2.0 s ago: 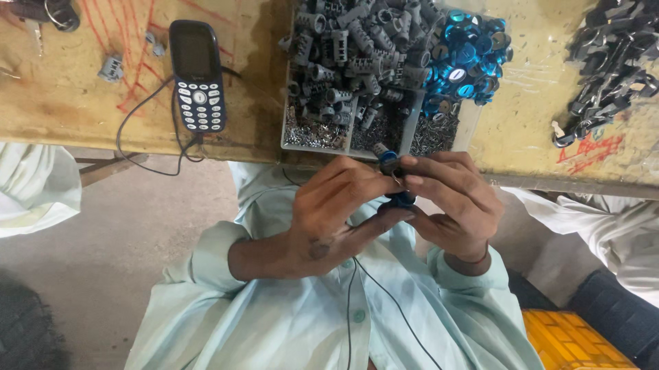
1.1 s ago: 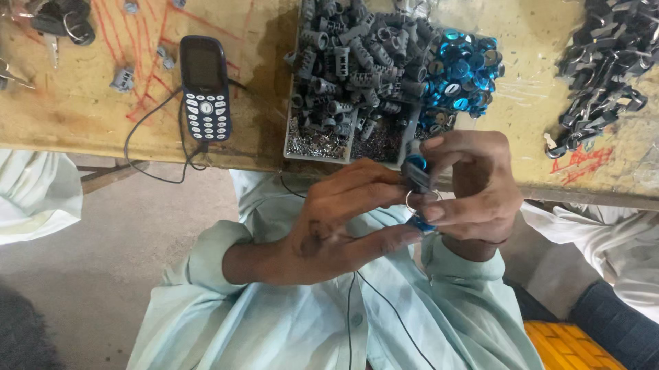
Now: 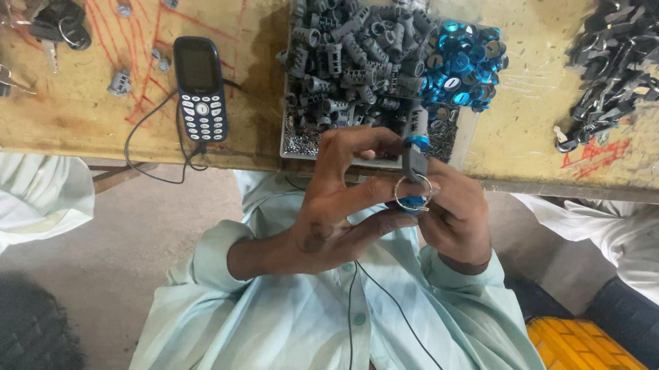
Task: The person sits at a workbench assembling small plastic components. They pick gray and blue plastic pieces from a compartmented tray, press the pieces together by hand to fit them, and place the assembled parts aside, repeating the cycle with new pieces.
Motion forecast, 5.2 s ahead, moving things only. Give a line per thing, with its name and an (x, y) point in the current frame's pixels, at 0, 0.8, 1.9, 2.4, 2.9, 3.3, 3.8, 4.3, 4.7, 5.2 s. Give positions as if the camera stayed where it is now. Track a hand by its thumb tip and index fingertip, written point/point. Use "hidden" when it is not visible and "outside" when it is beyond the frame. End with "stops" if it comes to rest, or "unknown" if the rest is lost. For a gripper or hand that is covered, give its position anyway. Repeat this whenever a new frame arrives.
pair of blue-capped lock cylinders with keys on a ring: (414, 175) (406, 181) (409, 183) (390, 173) (367, 184) (364, 149) (453, 271) outside hidden hidden
left hand: (411, 223)/(423, 189) (412, 218)/(412, 192) (426, 241)/(445, 205) (416, 219)/(432, 187) (410, 213)/(414, 187) (397, 193)/(407, 168) (385, 232)/(369, 228) (314, 155)/(314, 144) (306, 163)/(313, 148) (313, 165)/(321, 139)
right hand: (422, 201)/(407, 187) (409, 194)/(407, 177) (414, 221)/(400, 205) (415, 211)/(400, 191) (396, 202)/(398, 179) (393, 181)/(413, 154) (474, 314)/(444, 253) (387, 154)/(391, 144) (384, 152)/(389, 141) (401, 144)/(398, 137)

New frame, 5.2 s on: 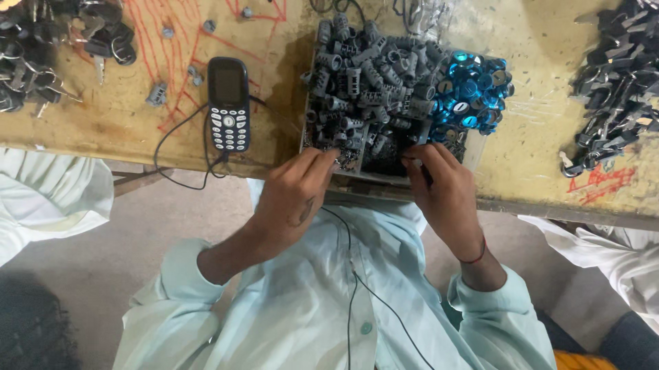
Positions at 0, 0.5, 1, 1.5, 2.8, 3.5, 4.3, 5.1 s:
left hand: (326, 178)/(335, 155) (352, 177)/(360, 164) (359, 191)/(363, 178) (383, 206)/(400, 187) (390, 201)/(395, 195) (406, 196)/(409, 189) (399, 199)/(404, 193) (379, 208)/(381, 207)
right hand: (410, 162)/(408, 156) (411, 168)/(411, 161) (420, 170)/(415, 167) (407, 196)/(410, 189) (444, 170)/(448, 165) (420, 202)/(430, 195) (415, 208)/(417, 201) (386, 161)/(393, 143)

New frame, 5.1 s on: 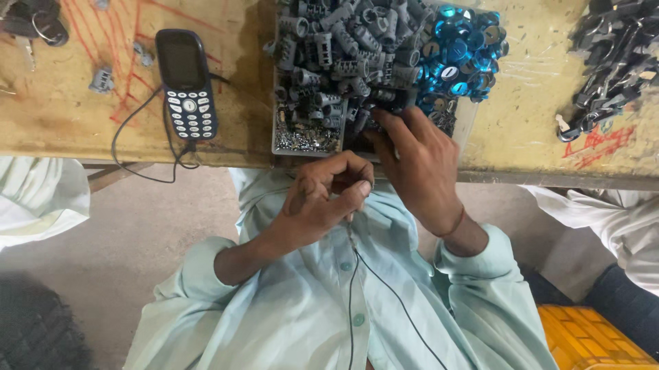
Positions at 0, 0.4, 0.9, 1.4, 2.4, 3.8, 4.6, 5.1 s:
gray plastic lock cylinder: hidden hidden (386, 164) (382, 166) (378, 169) (391, 174) (394, 183) (383, 177)
shiny blue lock cap: hidden hidden hidden hidden hidden (423, 169) (398, 184) (387, 179)
left hand: (366, 188)/(369, 186) (372, 179)/(375, 174) (369, 179)/(371, 177) (375, 173)/(366, 172) (376, 173)/(368, 173) (378, 188)/(387, 183) (383, 198)/(388, 191) (383, 210)/(399, 186)
right hand: (372, 136)/(378, 117) (373, 140)/(382, 124) (387, 169)/(383, 151) (396, 166)/(389, 156) (400, 173)/(388, 162) (426, 184)/(436, 160) (410, 186)/(400, 174) (397, 199)/(401, 176)

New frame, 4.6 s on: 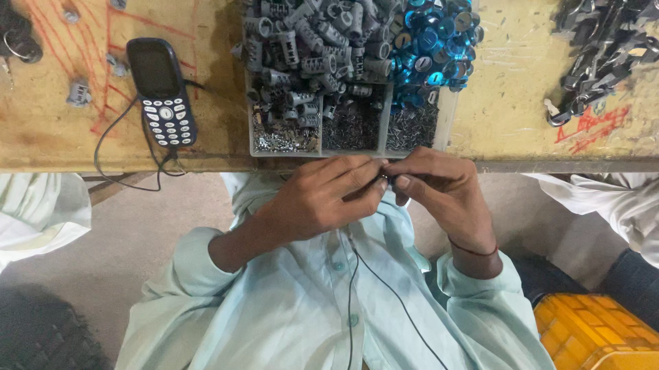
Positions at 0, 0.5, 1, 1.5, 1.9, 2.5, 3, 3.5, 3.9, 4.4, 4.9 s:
gray plastic lock cylinder: (381, 179) (369, 173) (358, 168) (377, 175) (365, 175) (446, 128) (514, 88) stops
shiny blue lock cap: (390, 180) (378, 175) (365, 170) (382, 179) (369, 177) hidden hidden (512, 101) stops
black-headed keys on a ring: hidden hidden (508, 74) (492, 127) (404, 185) (399, 186) (503, 120) stops
left hand: (371, 195)/(375, 188) (371, 207)/(384, 182) (363, 179)/(365, 159) (373, 184)/(384, 165) (357, 182)/(371, 161) (375, 194)/(391, 172) (289, 149)/(281, 145) (290, 153)/(282, 148) (297, 152)/(299, 136) (339, 170)/(342, 156) (347, 164)/(349, 152)
right hand: (399, 181)/(389, 170) (386, 195)/(389, 172) (507, 91)/(527, 78) (486, 135)/(487, 115) (406, 203)/(400, 170) (403, 206)/(391, 146) (482, 118)/(497, 96) (378, 139)/(380, 124) (370, 131)/(377, 121) (366, 132)/(376, 125) (380, 136)/(381, 127)

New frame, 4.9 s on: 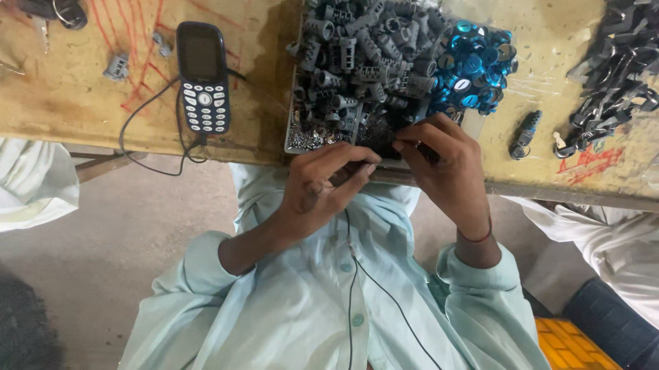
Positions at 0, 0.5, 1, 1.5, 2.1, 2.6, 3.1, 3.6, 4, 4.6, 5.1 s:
left hand: (366, 171)/(371, 159) (381, 162)/(388, 150) (388, 178)/(397, 167) (372, 197)/(394, 194) (384, 201)/(400, 186) (377, 207)/(395, 196) (378, 198)/(381, 190) (369, 184)/(372, 177) (380, 193)/(383, 186) (386, 190)/(391, 181) (378, 189)/(384, 184)
right hand: (399, 148)/(401, 139) (396, 169)/(403, 160) (403, 189)/(403, 178) (401, 199)/(399, 190) (402, 206)/(400, 196) (396, 203)/(393, 194) (392, 192)/(402, 168) (447, 150)/(442, 143) (451, 154)/(455, 149) (400, 195)/(409, 189) (394, 190)/(394, 189)

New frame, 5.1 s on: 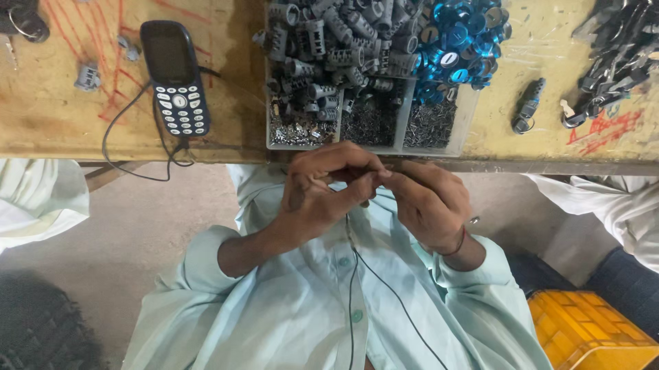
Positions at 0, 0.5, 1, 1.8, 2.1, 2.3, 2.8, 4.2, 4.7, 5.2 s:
gray plastic lock cylinder: hidden hidden (384, 163) (374, 176) (379, 183) (375, 183) (373, 186) (389, 181) (382, 180) (374, 179)
shiny blue lock cap: hidden hidden hidden hidden hidden hidden hidden (425, 172) (405, 176) (383, 181)
left hand: (372, 178)/(378, 172) (369, 198)/(371, 196) (372, 181)/(378, 177) (369, 183)/(359, 182) (370, 189)/(359, 191) (368, 189)/(357, 190) (369, 192)/(354, 190) (377, 195)/(382, 190) (382, 203)/(400, 182) (377, 184)/(388, 166)
right hand: (391, 176)/(390, 176) (372, 127)/(376, 114) (389, 163)/(389, 146) (399, 179)/(380, 162) (390, 178)/(382, 170) (385, 180)/(380, 170) (388, 184)/(377, 173) (434, 168)/(428, 155) (390, 191)/(393, 164) (504, 130)/(526, 114)

